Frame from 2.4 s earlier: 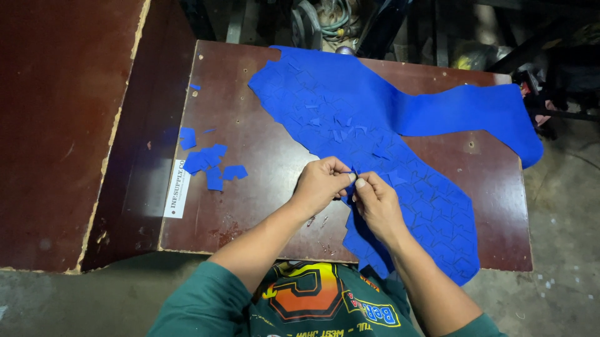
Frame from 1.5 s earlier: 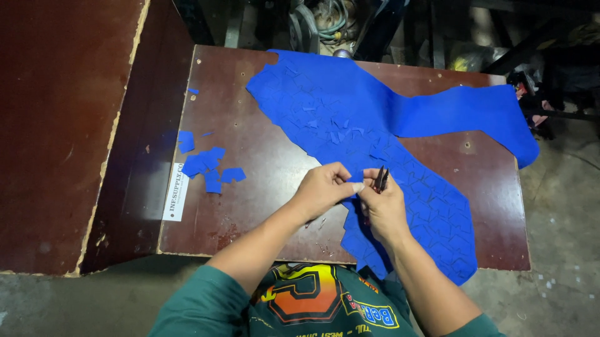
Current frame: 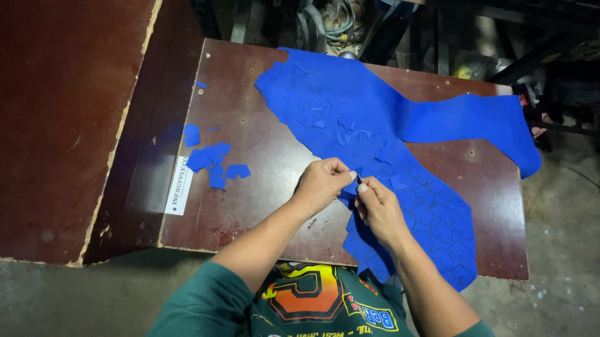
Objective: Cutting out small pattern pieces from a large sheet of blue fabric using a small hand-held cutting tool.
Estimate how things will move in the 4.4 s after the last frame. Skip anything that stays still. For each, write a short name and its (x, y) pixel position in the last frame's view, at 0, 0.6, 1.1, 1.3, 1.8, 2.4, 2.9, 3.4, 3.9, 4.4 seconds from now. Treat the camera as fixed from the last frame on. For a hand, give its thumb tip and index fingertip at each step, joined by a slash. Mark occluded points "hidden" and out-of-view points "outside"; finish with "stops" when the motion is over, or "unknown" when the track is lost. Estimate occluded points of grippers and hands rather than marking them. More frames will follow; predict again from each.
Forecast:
small red-handled thread snips: (360, 182) (361, 181) (361, 180) (362, 180) (363, 181) (363, 180) (373, 192) (374, 195) (371, 194) (360, 191)
small blue fabric pattern piece: hidden hidden hidden hidden hidden hidden (345, 193) (313, 174) (265, 167) (302, 168)
left hand: (352, 176)/(350, 180) (348, 178)/(351, 179) (349, 177)/(352, 179) (349, 178)/(352, 179) (349, 178)/(353, 179) (352, 181)/(355, 183) (344, 181)/(353, 172) (307, 172)/(315, 165) (258, 162)/(264, 157) (294, 165)/(297, 157)
right hand: (361, 185)/(352, 193) (362, 184)/(353, 193) (362, 185)/(353, 193) (363, 184)/(353, 193) (364, 185)/(352, 191) (364, 186)/(358, 196) (375, 180)/(361, 181) (377, 182)/(362, 180) (373, 185)/(360, 182) (364, 189)/(353, 184)

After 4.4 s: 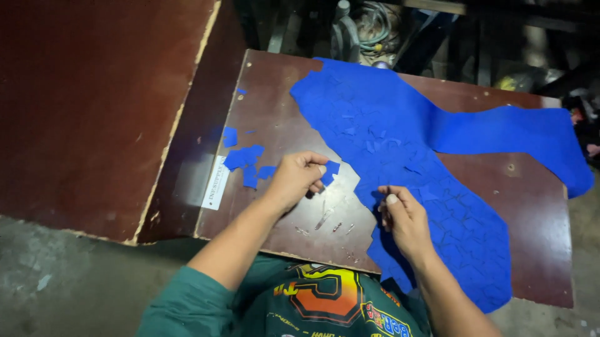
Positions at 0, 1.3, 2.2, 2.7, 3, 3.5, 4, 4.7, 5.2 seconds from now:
small red-handled thread snips: (387, 198) (388, 190) (390, 191) (392, 193) (392, 195) (392, 192) (395, 196) (405, 202) (433, 192)
small blue fabric pattern piece: (330, 173) (376, 172) (379, 176) (369, 168) (307, 156) (283, 154) (255, 151) stops
left hand: (322, 169)/(326, 162) (378, 177)/(374, 175) (383, 179)/(379, 177) (368, 173)/(368, 170) (298, 155)/(301, 153) (261, 143)/(267, 139) (255, 166)/(259, 157) (338, 195)/(329, 177) (365, 200)/(371, 182)
right hand: (391, 197)/(380, 191) (391, 194)/(376, 194) (391, 193)/(379, 197) (395, 193)/(382, 192) (395, 195)/(383, 192) (395, 194)/(383, 191) (398, 196)/(387, 192) (411, 190)/(396, 186) (434, 194)/(441, 188)

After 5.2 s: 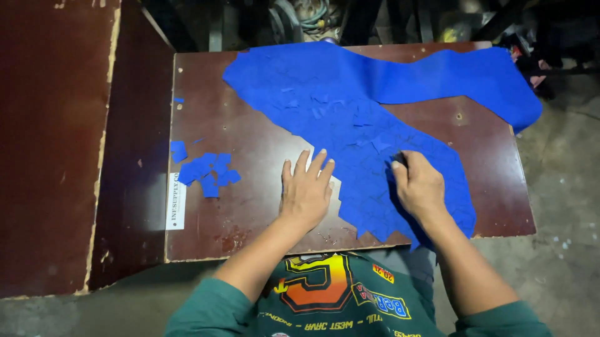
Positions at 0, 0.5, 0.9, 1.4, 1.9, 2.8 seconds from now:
large blue fabric sheet: (366, 118) (368, 119) (369, 117) (373, 119) (377, 117) (378, 124)
left hand: (329, 184)/(332, 164) (320, 170)/(313, 155) (333, 159)/(324, 156) (336, 157)/(333, 163) (348, 174)/(346, 172) (367, 168)/(361, 178)
right hand: (395, 162)/(400, 154) (392, 166)/(399, 157) (391, 166)/(397, 155) (396, 169)/(399, 158) (416, 151)/(421, 135) (383, 168)/(386, 150)

